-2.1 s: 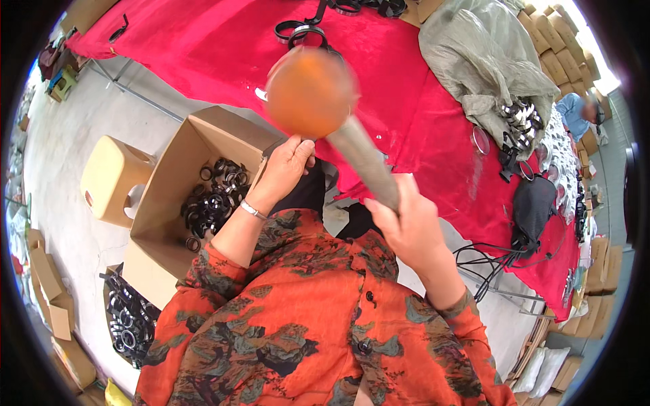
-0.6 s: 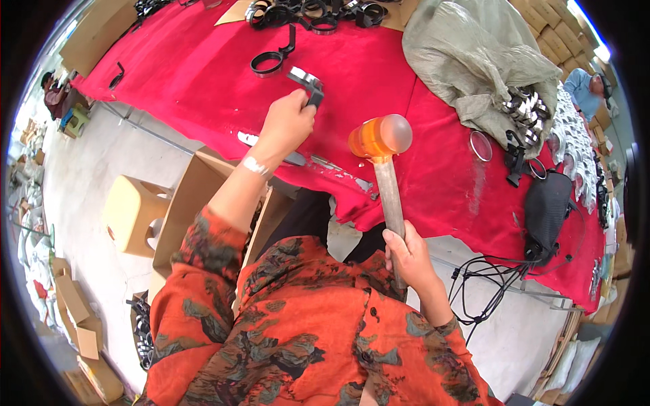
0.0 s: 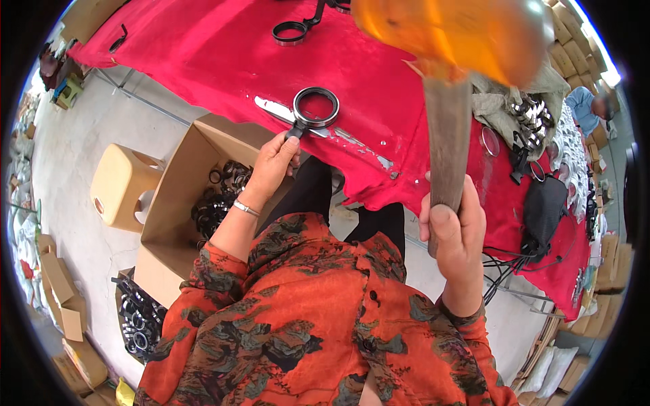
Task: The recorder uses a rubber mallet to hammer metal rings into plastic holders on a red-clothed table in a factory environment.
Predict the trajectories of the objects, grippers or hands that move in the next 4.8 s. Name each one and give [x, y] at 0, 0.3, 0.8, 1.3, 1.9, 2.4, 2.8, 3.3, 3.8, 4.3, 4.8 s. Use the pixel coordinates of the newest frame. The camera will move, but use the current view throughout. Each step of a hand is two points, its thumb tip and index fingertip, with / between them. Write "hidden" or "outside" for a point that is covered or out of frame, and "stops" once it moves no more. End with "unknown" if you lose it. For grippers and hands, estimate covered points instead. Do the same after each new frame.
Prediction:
orange rubber mallet with wooden handle: [449, 81] [362, 125] [295, 104] [364, 71] [433, 87] [351, 137] [327, 91] [328, 81] [355, 82] [397, 127] [389, 130]
black plastic holder with metal ring: [292, 31] [292, 31] [292, 31] [292, 31] [292, 31] [292, 31] [292, 31] [292, 31] [292, 31] [292, 31] outside
left hand: [292, 136]/[296, 150] [299, 141]/[301, 155] [302, 137]/[300, 152] [303, 139]/[301, 153] [301, 139]/[300, 154] [306, 137]/[307, 150] [307, 140]/[302, 152] [312, 141]/[304, 153] [306, 145]/[303, 160] [217, 139]/[214, 134] [337, 13]/[331, 13]
right hand: [433, 201]/[433, 190] [390, 207]/[400, 208] [344, 168]/[364, 175] [394, 126]/[408, 146] [420, 181]/[420, 190] [376, 207]/[397, 201] [357, 177]/[380, 172] [356, 145]/[381, 146] [378, 136]/[396, 153] [437, 174]/[452, 162] [429, 174]/[449, 162]

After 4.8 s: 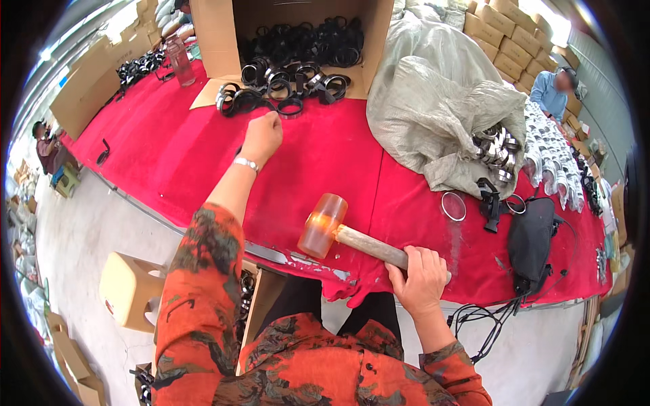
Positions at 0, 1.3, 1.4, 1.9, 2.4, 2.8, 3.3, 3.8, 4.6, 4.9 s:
orange rubber mallet with wooden handle: [345, 235] [305, 281] [308, 267] [314, 232] [268, 197] [250, 215] [217, 252] [305, 288] [314, 229] [280, 208]
black plastic holder with metal ring: [270, 110] [271, 229] [269, 229] [274, 237] [276, 239] [277, 238] [274, 239] [282, 230] stops
left hand: [280, 124]/[276, 124] [258, 256]/[269, 268] [254, 254]/[265, 267] [259, 265]/[269, 278] [265, 266]/[274, 281] [264, 266]/[274, 278] [265, 266]/[273, 278] [268, 257]/[278, 270] [267, 253]/[276, 267] [270, 260]/[278, 274]
right hand: [393, 265]/[410, 249] [351, 315]/[363, 307] [354, 308]/[364, 311] [364, 262]/[366, 273] [329, 246]/[346, 260] [317, 258]/[342, 261] [308, 293]/[334, 282] [351, 313]/[370, 307] [350, 272]/[358, 282] [334, 259]/[349, 262]

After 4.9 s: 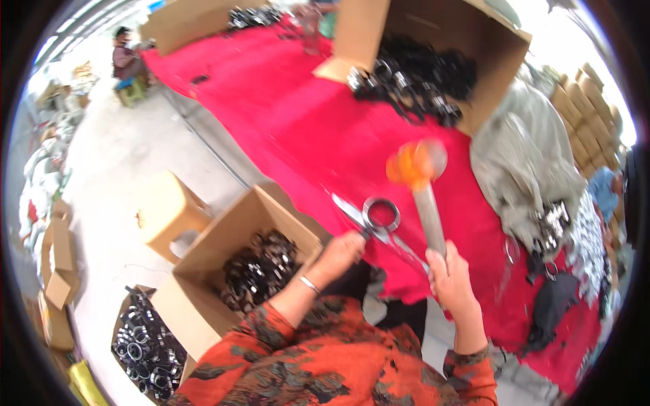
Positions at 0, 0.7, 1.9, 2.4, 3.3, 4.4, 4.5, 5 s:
orange rubber mallet with wooden handle: [422, 193] [460, 228] [463, 232] stops
black plastic holder with metal ring: hidden hidden [404, 188] [414, 218] stops
black plastic holder with metal ring: hidden hidden [412, 136] [391, 158] stops
black plastic holder with metal ring: hidden hidden [422, 150] [404, 172] stops
bunch of black holders with metal rings: [437, 108] [437, 108] [437, 108] [437, 108] [436, 115] [459, 140] stops
black plastic holder with metal ring: hidden hidden hidden hidden [397, 71] [421, 93] [427, 101] [440, 129]
left hand: [361, 238]/[360, 252] [263, 208]/[260, 201] [409, 152]/[422, 136] [416, 84]/[400, 85] [423, 92]/[417, 76] [427, 105]/[420, 96] [427, 111]/[424, 106] [438, 124]/[438, 132]
right hand: [429, 252]/[434, 260] [483, 263]/[496, 256] [479, 283]/[495, 272] stops

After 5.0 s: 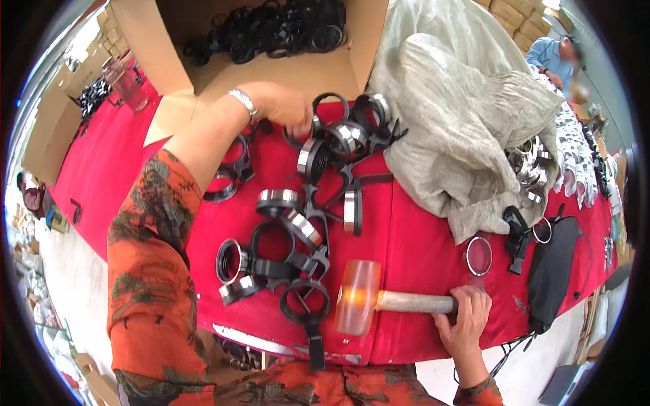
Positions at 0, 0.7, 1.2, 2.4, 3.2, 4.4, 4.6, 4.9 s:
orange rubber mallet with wooden handle: [383, 300] [383, 300] [383, 300] [383, 300] [349, 341] [279, 349] [326, 336] [368, 355]
black plastic holder with metal ring: [306, 306] [306, 306] [306, 306] [269, 289] [282, 307] [298, 322] [306, 318] [302, 318]
black plastic holder with metal ring: [242, 289] [247, 262] [248, 235] stops
left hand: [296, 125]/[304, 133] [275, 284]/[268, 278] [243, 275]/[238, 262] [283, 329]/[268, 329] [275, 340]/[285, 341] [287, 353]/[293, 356] [293, 350]/[299, 354] [288, 349]/[294, 353]
right hand: [438, 312]/[457, 293] [441, 296]/[458, 280] [437, 290]/[454, 275] [435, 293]/[451, 274] [370, 371]/[373, 366] [342, 393]/[352, 372] [370, 373]/[384, 360] [388, 388]/[394, 377]

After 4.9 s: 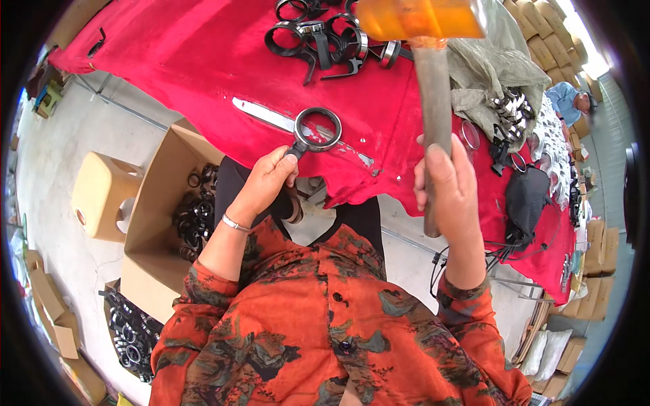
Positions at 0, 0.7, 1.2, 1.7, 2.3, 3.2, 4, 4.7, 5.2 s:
orange rubber mallet with wooden handle: [430, 56] [423, 86] [335, 85] [388, 132] [371, 144] [378, 145] [379, 114] [338, 94] [386, 111]
black plastic holder with metal ring: [316, 132] [315, 128] [320, 125] [320, 125] [219, 134] hidden hidden hidden hidden
black plastic holder with metal ring: [287, 40] [287, 40] [287, 40] [287, 40] [287, 40] [301, 102] [312, 119] [317, 123] [310, 122]
left hand: [294, 155]/[293, 171] [297, 157]/[298, 172] [308, 154]/[305, 168] [307, 154]/[307, 169] [204, 162]/[210, 180] [290, 146]/[295, 142] [291, 146]/[295, 163] stops
right hand: [426, 145]/[422, 156] [430, 159]/[423, 174] [364, 178]/[384, 172] [391, 191]/[388, 203] [384, 207]/[387, 217] [379, 206]/[379, 208] [399, 207]/[403, 200] [375, 146]/[392, 150] [400, 172]/[403, 190]

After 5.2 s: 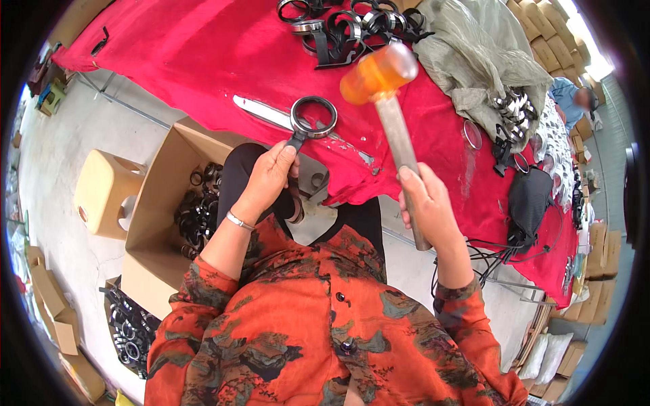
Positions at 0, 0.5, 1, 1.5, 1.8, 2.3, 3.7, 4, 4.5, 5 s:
orange rubber mallet with wooden handle: [388, 108] [419, 105] [341, 99] [378, 111] [388, 127] [384, 145] [341, 84] [314, 53] [356, 48] [397, 82]
black plastic holder with metal ring: [312, 119] [311, 117] [312, 120] [321, 117] [245, 137] hidden hidden hidden hidden hidden
black plastic holder with metal ring: [311, 29] [311, 29] [311, 29] [311, 29] [311, 29] [314, 28] [301, 112] [298, 113] stops
left hand: [292, 145]/[296, 163] [291, 144]/[297, 160] [297, 143]/[300, 161] [305, 147]/[304, 163] [220, 167]/[224, 184] [327, 41]/[308, 44] [288, 140]/[289, 159] [282, 143]/[285, 161] stops
right hand: [402, 169]/[405, 188] [421, 188]/[422, 196] [367, 191]/[386, 181] [388, 168]/[402, 180] [408, 186]/[413, 201] [390, 206]/[391, 216] [361, 192]/[375, 179] [355, 151]/[371, 156] [392, 135]/[408, 144] [399, 171]/[394, 181]

